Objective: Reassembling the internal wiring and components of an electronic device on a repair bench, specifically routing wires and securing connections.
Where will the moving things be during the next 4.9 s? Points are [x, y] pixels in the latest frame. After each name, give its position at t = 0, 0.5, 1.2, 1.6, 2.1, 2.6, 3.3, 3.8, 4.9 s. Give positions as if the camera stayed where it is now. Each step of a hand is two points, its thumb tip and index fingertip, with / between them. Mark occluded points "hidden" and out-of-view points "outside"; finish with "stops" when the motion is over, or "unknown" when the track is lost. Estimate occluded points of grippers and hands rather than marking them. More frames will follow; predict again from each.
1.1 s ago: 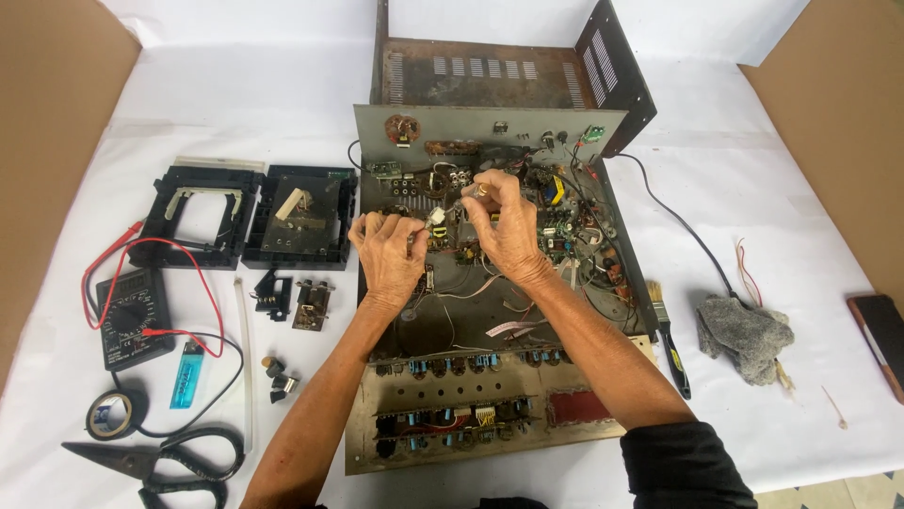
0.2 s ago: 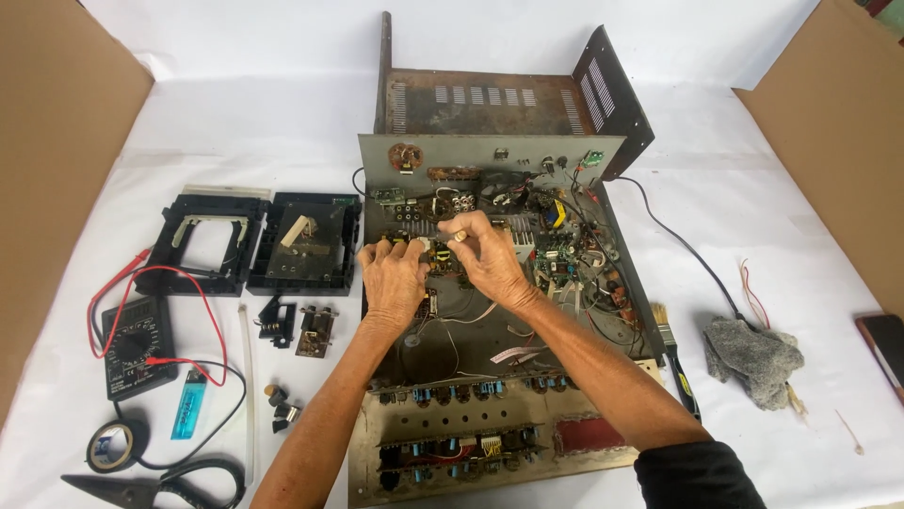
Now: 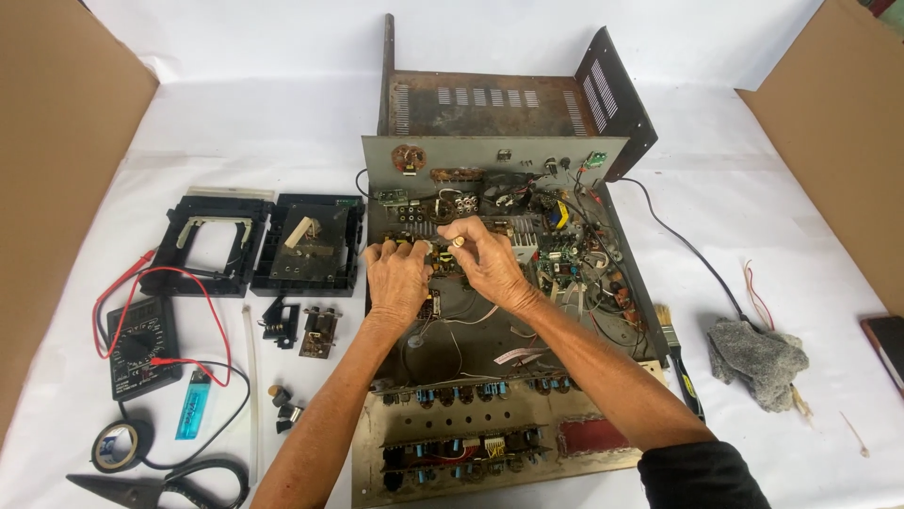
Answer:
small clear screwdriver with brass cap: [449, 243] [457, 232] [472, 223] [465, 227] stops
left hand: [425, 271]/[423, 257] [430, 271]/[430, 260] [447, 279]/[433, 254] [450, 276]/[436, 254] [449, 270]/[439, 246] [448, 270]/[438, 244] [451, 271]/[440, 239] [449, 271]/[440, 238] [439, 267]/[438, 242]
right hand: [448, 244]/[448, 231] [458, 234]/[461, 219] [472, 229]/[477, 211] [466, 232]/[467, 216] [465, 235]/[465, 221] [465, 232]/[472, 217] stops

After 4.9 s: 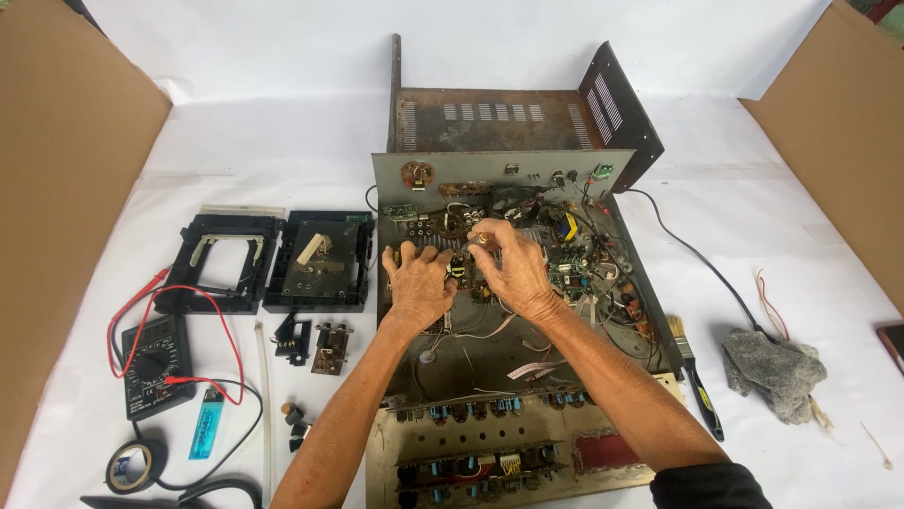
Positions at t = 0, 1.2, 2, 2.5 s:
small clear screwdriver with brass cap: [475, 240] [473, 239] [476, 230] [520, 174]
left hand: [448, 282]/[447, 258] [450, 283]/[444, 263] [444, 258]/[444, 237] [454, 185]/[456, 133]
right hand: [472, 246]/[478, 230] [472, 246]/[478, 230] [478, 231]/[486, 210] [535, 164]/[548, 148]

